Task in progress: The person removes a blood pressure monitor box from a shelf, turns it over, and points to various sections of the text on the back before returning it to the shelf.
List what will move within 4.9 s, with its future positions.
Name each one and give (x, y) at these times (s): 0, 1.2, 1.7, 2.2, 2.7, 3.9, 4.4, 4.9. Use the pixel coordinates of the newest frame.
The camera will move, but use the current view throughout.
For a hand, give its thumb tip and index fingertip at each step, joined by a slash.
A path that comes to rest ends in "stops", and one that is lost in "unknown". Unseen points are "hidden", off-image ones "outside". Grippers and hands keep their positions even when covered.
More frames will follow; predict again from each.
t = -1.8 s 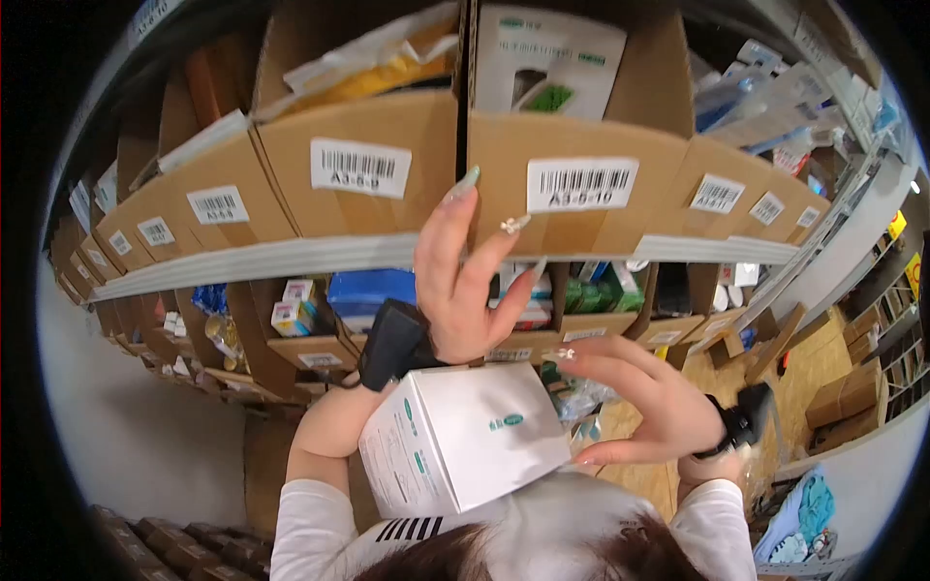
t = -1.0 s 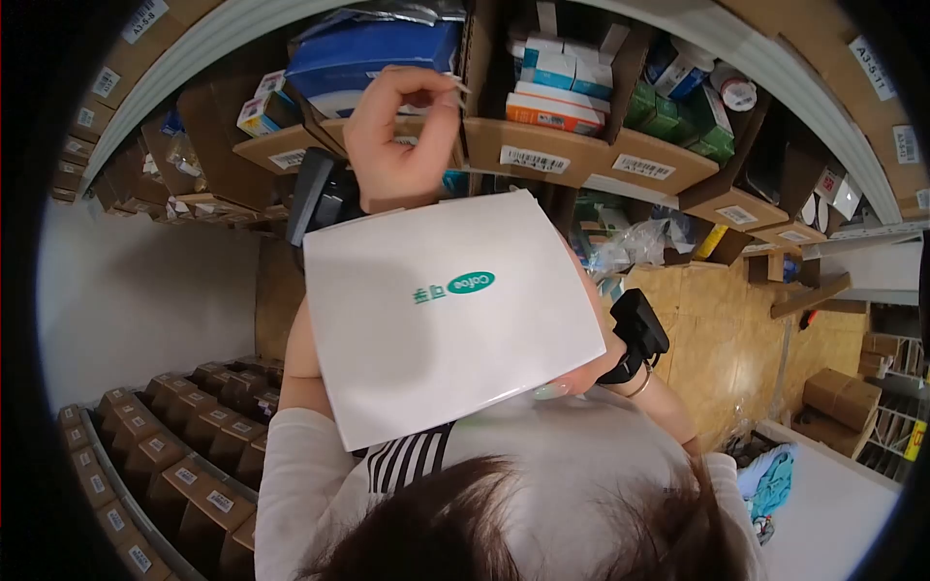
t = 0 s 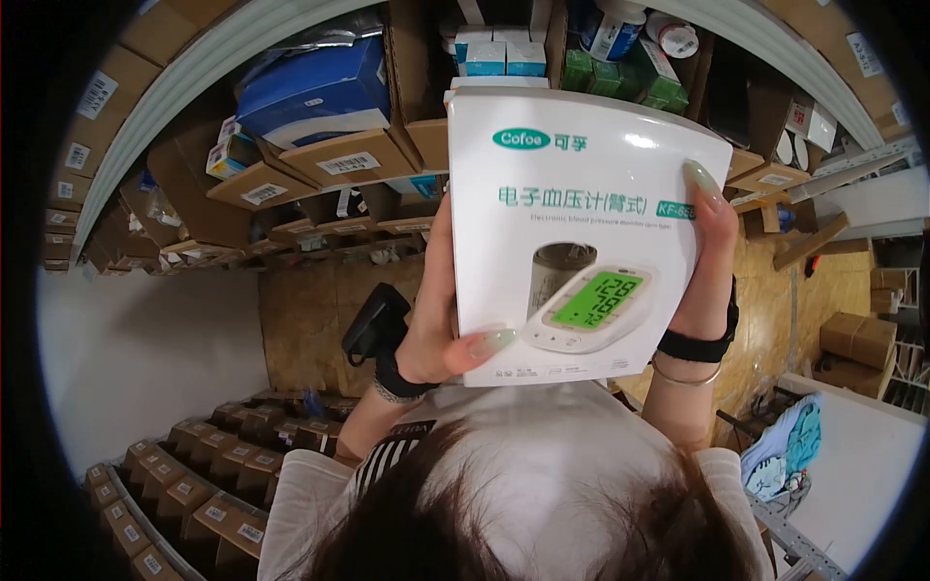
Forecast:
white Cofoe blood pressure monitor box: (577, 237) (501, 137) (494, 132) (476, 123) (478, 127) stops
left hand: (487, 340)/(468, 212) (409, 213)/(417, 146) (404, 193)/(418, 131) (348, 190)/(416, 155) (384, 177)/(405, 142) (384, 184)/(409, 140) (383, 187)/(405, 141) (387, 187)/(400, 141)
right hand: (702, 191)/(642, 154) (593, 190)/(607, 123) (598, 192)/(617, 124) (589, 156)/(583, 98) (606, 170)/(584, 124) (612, 174)/(563, 146) (605, 183)/(579, 145) (573, 174)/(591, 104)

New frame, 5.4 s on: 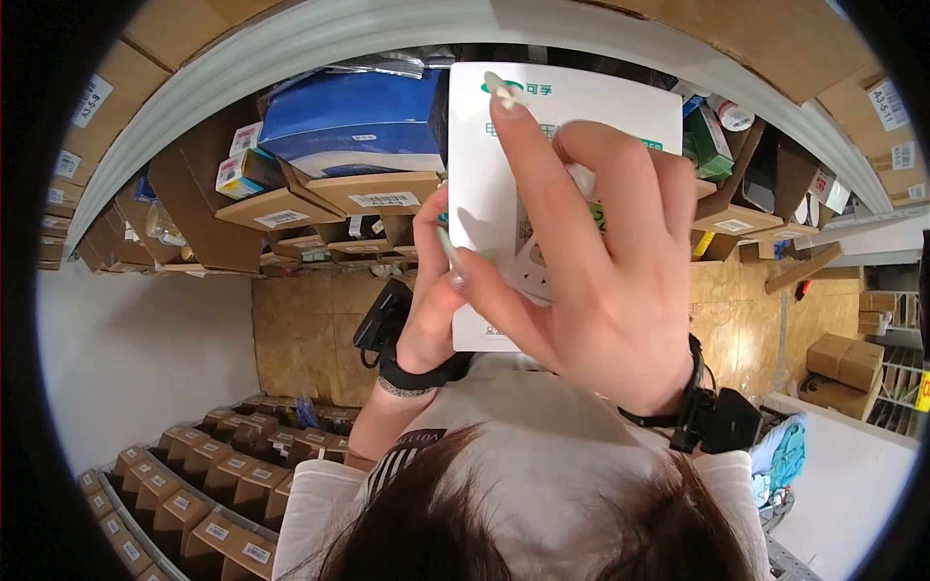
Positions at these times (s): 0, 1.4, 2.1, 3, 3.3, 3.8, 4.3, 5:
left hand: (459, 276)/(453, 185) (464, 267)/(463, 189) (468, 273)/(466, 197) (461, 283)/(467, 193) (463, 276)/(473, 198) stops
right hand: (490, 264)/(515, 127) (535, 221)/(586, 103) (531, 227)/(552, 127) (478, 288)/(518, 179) (493, 283)/(537, 179) (523, 279)/(564, 181) (554, 274)/(599, 183) (612, 266)/(650, 187)

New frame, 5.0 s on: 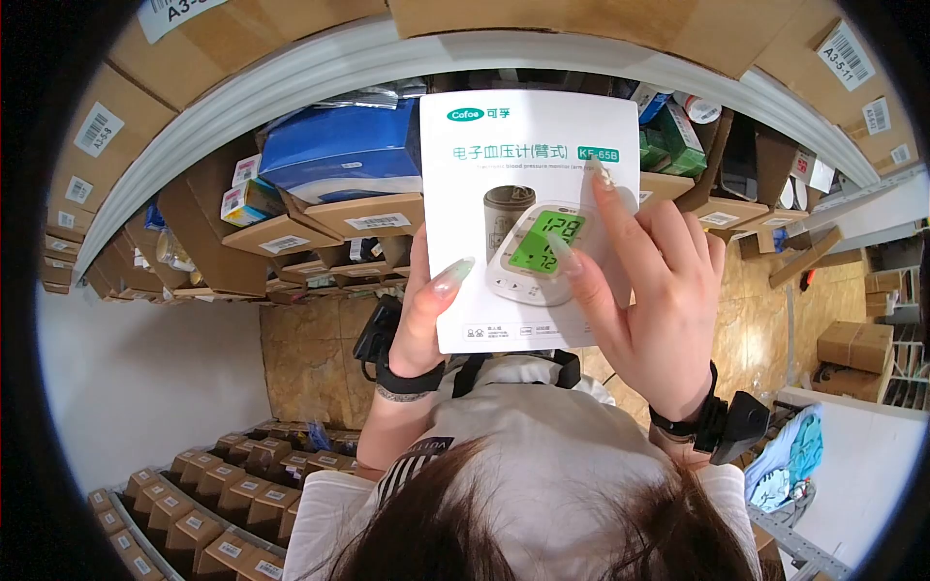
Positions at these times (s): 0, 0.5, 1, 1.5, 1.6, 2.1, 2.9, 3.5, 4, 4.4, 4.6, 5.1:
left hand: (448, 276)/(461, 218) (447, 276)/(462, 219) (446, 285)/(456, 215) (450, 287)/(456, 216) (451, 287)/(456, 218) (453, 286)/(459, 221) (447, 284)/(458, 222) (445, 280)/(462, 217) (452, 271)/(460, 213) (427, 261)/(468, 225) (432, 262)/(471, 224) (396, 272)/(477, 227)
right hand: (577, 261)/(605, 184) (590, 257)/(608, 183) (474, 291)/(497, 201) (491, 293)/(517, 215) (500, 294)/(521, 218) (556, 285)/(568, 224) (522, 329)/(528, 262) (528, 343)/(535, 278) (523, 385)/(513, 341) (531, 382)/(528, 352) (541, 383)/(540, 356) (581, 380)/(583, 353)

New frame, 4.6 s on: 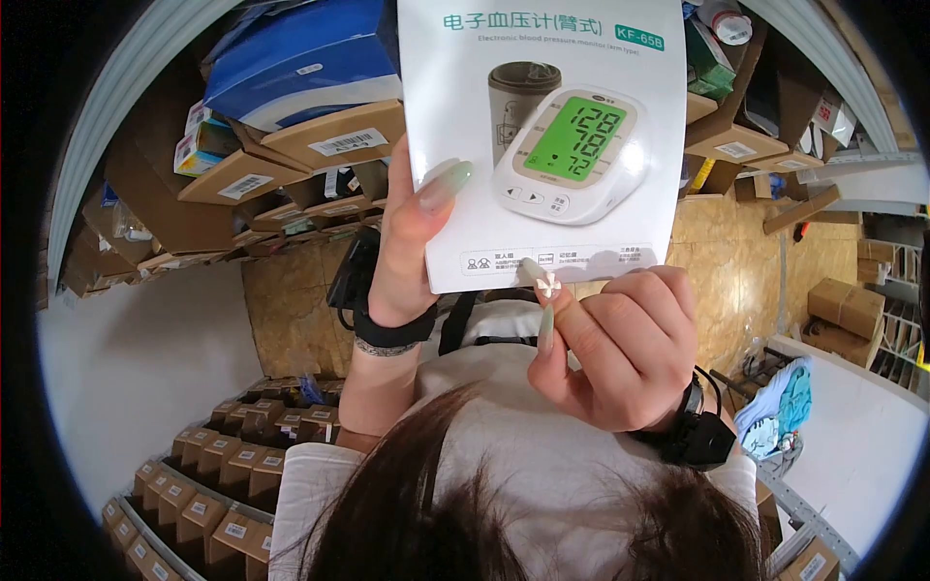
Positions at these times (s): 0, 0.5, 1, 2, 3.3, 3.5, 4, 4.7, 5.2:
white Cofoe blood pressure monitor box: (542, 134) (549, 138) (544, 138) (528, 128) (582, 190) (566, 173) (575, 160) (566, 177) (581, 182)
left hand: (414, 175)/(463, 131) (366, 188)/(476, 124) (405, 180)/(478, 139) (401, 201)/(458, 157) (439, 197)/(494, 176) (437, 174)/(502, 165) (461, 281)/(454, 148) (482, 282)/(449, 154) (499, 336)/(444, 140)
right hand: (563, 328)/(563, 293) (612, 324)/(616, 290) (623, 323)/(628, 286) (684, 321)/(724, 273) (679, 244)/(678, 119) (644, 222)/(653, 107) (632, 204)/(648, 102) (653, 258)/(764, 109) (505, 267)/(588, 112)

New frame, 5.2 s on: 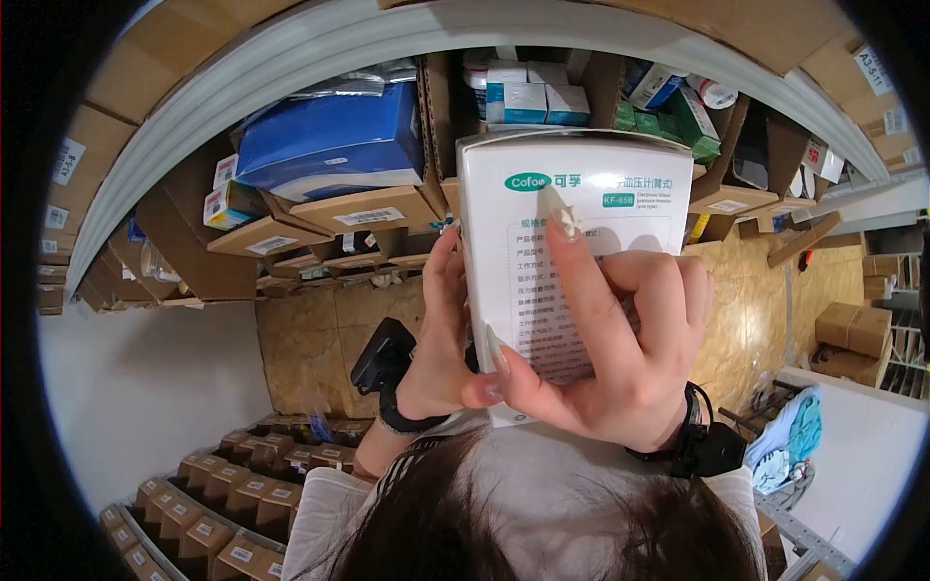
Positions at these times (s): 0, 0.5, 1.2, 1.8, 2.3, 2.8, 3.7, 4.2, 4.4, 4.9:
white Cofoe blood pressure monitor box: (570, 273) (557, 271) (559, 275) (573, 285) (579, 291) (580, 295) (576, 286) stops
left hand: (498, 406)/(455, 227) (493, 384)/(457, 232) (511, 393)/(461, 242) (516, 400)/(461, 244) (518, 405)/(460, 240) (530, 409)/(463, 244) (537, 406)/(454, 237) (518, 407)/(453, 235) unknown
right hand: (503, 356)/(568, 233) (574, 325)/(638, 217) (614, 313)/(653, 232) (621, 319)/(665, 237) (611, 322)/(667, 240) (589, 341)/(643, 254) (612, 348)/(688, 265) (557, 362)/(564, 298) (549, 366)/(552, 310) (547, 362)/(544, 303)

